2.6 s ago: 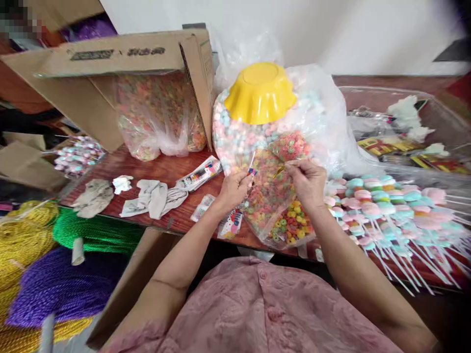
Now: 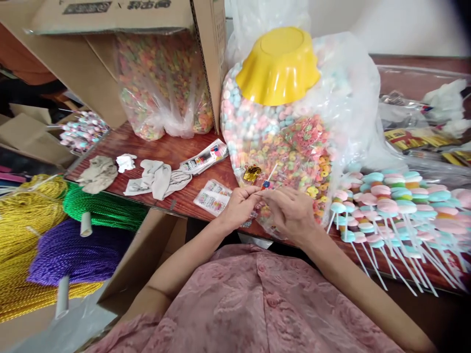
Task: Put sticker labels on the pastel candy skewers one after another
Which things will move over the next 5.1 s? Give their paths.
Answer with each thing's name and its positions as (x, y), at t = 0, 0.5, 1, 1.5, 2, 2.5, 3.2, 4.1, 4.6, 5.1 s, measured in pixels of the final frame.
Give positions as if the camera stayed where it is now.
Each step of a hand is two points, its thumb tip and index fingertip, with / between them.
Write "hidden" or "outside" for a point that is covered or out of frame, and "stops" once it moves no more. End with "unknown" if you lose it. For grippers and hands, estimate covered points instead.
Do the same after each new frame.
wrapped pastel candy skewer: (256, 199) (253, 199) (263, 200) (267, 207) (270, 218) (254, 237) (246, 208) (266, 216) (253, 202) (219, 223)
thin stack of printed clear wrappers: (213, 197) (213, 197) (213, 197) (213, 197) (213, 197) (213, 197) (213, 197) (213, 197) (213, 197) (223, 202)
left hand: (269, 191)/(263, 202) (264, 193)/(259, 205) (269, 200)/(266, 213) (276, 203)/(263, 216) (285, 220)/(270, 227) (268, 248)/(260, 248) (255, 218)/(251, 214) (282, 215)/(283, 205) (256, 211)/(259, 199) (222, 208)/(225, 203)
right hand: (274, 198)/(264, 197) (261, 200)/(257, 186) (275, 204)/(272, 210) (271, 214)/(273, 219) (289, 214)/(286, 226) (277, 236)/(259, 234) (268, 219)/(264, 221) (282, 198)/(277, 204) (262, 202)/(265, 210) (265, 201)/(260, 203)

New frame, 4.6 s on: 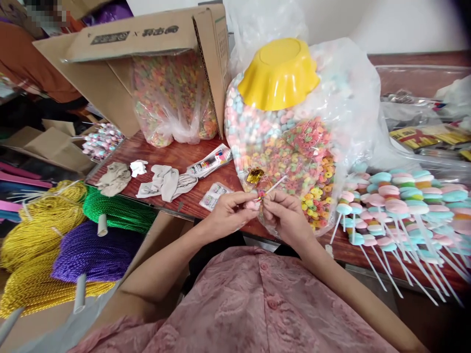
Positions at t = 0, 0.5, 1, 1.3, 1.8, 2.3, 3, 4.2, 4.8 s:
wrapped pastel candy skewer: (255, 203) (225, 223) (196, 242) (178, 254) stops
bunch of gold twist ties: (255, 176) (255, 176) (256, 175) (256, 171) (263, 169) (263, 169) (263, 169) (278, 173) (302, 203)
clear bag of colourful candy rings: (296, 172) (296, 172) (296, 172) (296, 172) (294, 175) (291, 164) (291, 143) (288, 150) (288, 150)
large bag of pastel marshmallows: (299, 111) (299, 111) (299, 111) (299, 111) (295, 110) (291, 116) (299, 96) stops
thin stack of printed clear wrappers: (215, 196) (228, 203) (224, 180) stops
left hand: (257, 211)/(261, 200) (225, 209)/(228, 205) (249, 182)/(253, 171) (254, 179)/(260, 164) (274, 243)/(285, 210) (279, 211)/(292, 193) (279, 184)/(285, 169) (278, 178)/(287, 170) (292, 205)/(306, 188)
right hand: (262, 202)/(265, 210) (266, 202)/(262, 204) (267, 182)/(262, 172) (265, 173)/(258, 162) (303, 230)/(317, 207) (279, 210)/(285, 190) (279, 184)/(285, 164) (281, 173)/(268, 170) (306, 204)/(301, 207)

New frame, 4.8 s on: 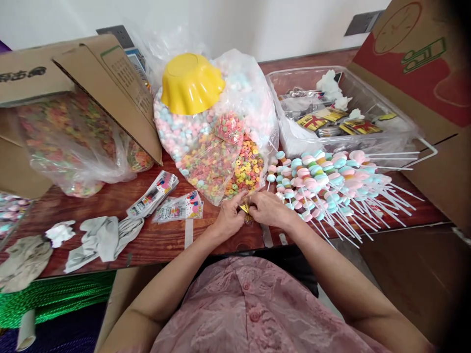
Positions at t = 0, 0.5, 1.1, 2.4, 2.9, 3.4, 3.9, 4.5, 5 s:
thin stack of printed clear wrappers: (178, 207) (178, 207) (178, 207) (182, 211) (191, 208) (189, 214) (186, 216) (206, 221) (206, 220)
left hand: (242, 212)/(249, 191) (245, 221)/(251, 196) (230, 222)/(237, 209) (172, 222)/(178, 221) (188, 215)/(189, 206) (191, 228)/(196, 224) (188, 226)/(197, 210) (222, 233)/(230, 224) (223, 229)/(225, 230)
right hand: (252, 207)/(250, 210) (248, 205)/(246, 204) (261, 205)/(258, 199) unknown

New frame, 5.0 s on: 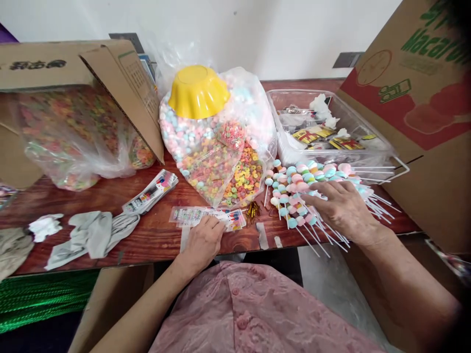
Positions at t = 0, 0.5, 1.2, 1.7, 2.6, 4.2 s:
thin stack of printed clear wrappers: (206, 218) (194, 218) stops
pastel candy skewer: hidden (266, 217) (248, 223) (242, 229) (242, 219) (227, 217)
printed clear candy wrapper: hidden (228, 221) (222, 223) (223, 230) (228, 226) hidden
left hand: (221, 228)/(223, 230) (218, 229)/(221, 230) (218, 228)/(213, 232) (218, 233)/(216, 237) (240, 247)/(238, 221) unknown
right hand: (318, 198)/(303, 197) (290, 217)/(287, 216) (269, 222)/(269, 220) (259, 225)/(259, 221) (263, 207)/(262, 208) (239, 201)/(241, 205)

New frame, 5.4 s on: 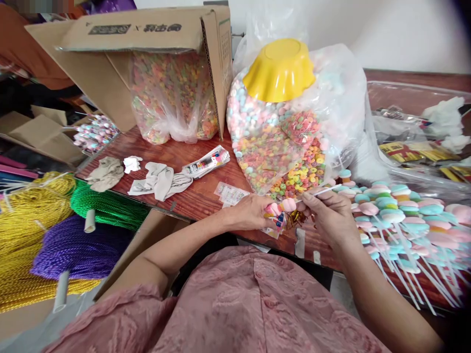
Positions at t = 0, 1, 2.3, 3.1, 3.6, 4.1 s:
pastel candy skewer: (281, 207) (270, 201) (267, 202) (263, 209) stops
left hand: (280, 229)/(274, 219) (274, 222)/(277, 203) (265, 213)/(257, 204) (269, 231)/(265, 223) (275, 215)/(268, 216) (277, 194)/(279, 191)
right hand: (301, 196)/(300, 206) (294, 189)/(297, 201) (298, 194)/(304, 210) (286, 203)/(290, 212) (279, 206)/(283, 214) (272, 206)/(276, 205)

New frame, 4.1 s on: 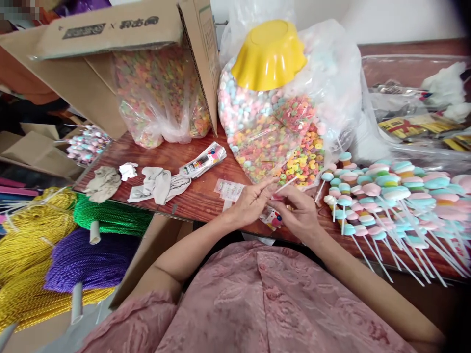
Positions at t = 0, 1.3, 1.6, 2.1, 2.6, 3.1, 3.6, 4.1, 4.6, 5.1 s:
pastel candy skewer: (266, 203) (274, 216) (248, 231) (260, 239) (269, 213) (269, 208) (276, 224) (270, 223) (273, 218) (277, 213)
printed clear candy wrapper: (268, 210) (274, 216) (248, 231) (260, 239) (274, 214) (272, 209) (276, 224) (270, 223) (273, 218) (277, 213)
left hand: (277, 185)/(279, 181) (275, 217)/(268, 221) (274, 216)/(261, 225) (283, 245)/(272, 250) (279, 211)/(270, 220) (280, 200)/(270, 209) (302, 206)/(288, 217) (290, 211)/(282, 220) (283, 208)/(275, 219) (281, 201)/(275, 215)
right hand: (273, 198)/(278, 196) (279, 201)/(276, 203) (277, 217)/(264, 211) (287, 232)/(282, 237) (314, 196)/(305, 196) (330, 195)/(328, 200) (299, 217)/(287, 217) (300, 227)/(285, 228) (290, 228)/(278, 230) (289, 211)/(286, 211)

